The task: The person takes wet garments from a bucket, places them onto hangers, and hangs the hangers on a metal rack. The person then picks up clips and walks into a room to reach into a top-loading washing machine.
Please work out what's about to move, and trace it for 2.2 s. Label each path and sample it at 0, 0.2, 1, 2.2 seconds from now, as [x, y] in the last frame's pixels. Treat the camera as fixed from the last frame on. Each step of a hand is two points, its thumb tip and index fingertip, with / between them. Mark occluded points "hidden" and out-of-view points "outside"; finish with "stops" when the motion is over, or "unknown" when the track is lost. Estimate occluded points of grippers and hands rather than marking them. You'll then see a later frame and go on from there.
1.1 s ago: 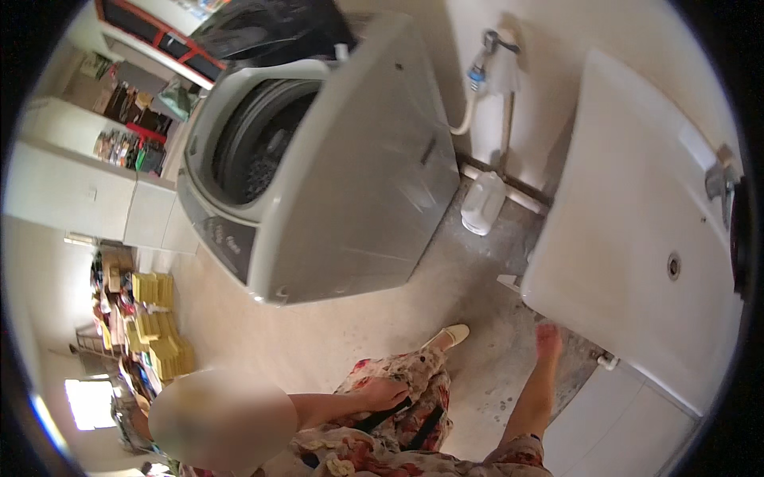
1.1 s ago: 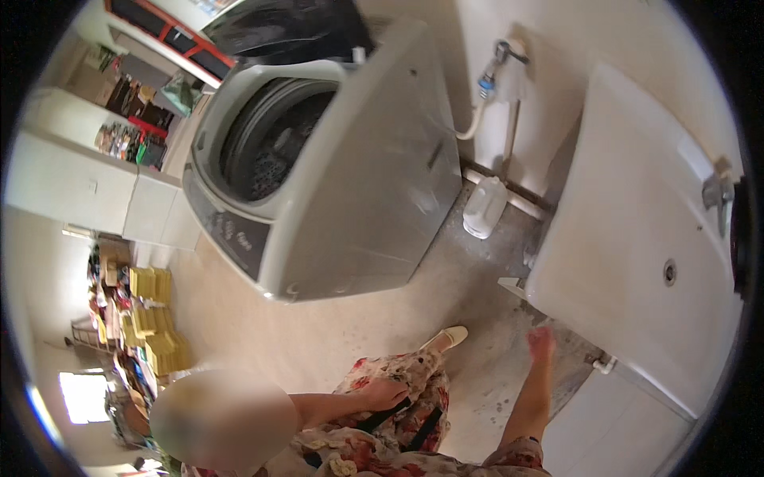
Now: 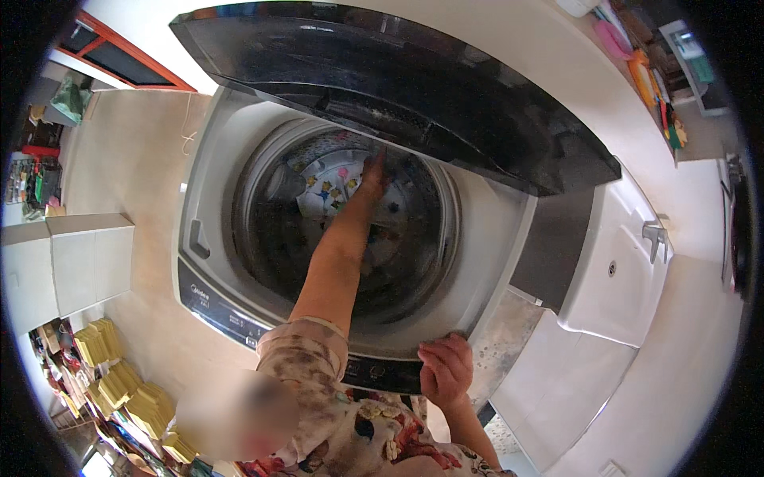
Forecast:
left hand: [383, 152]/[374, 155] [386, 146]/[381, 143] [386, 151]/[375, 147] [365, 164]/[370, 157]

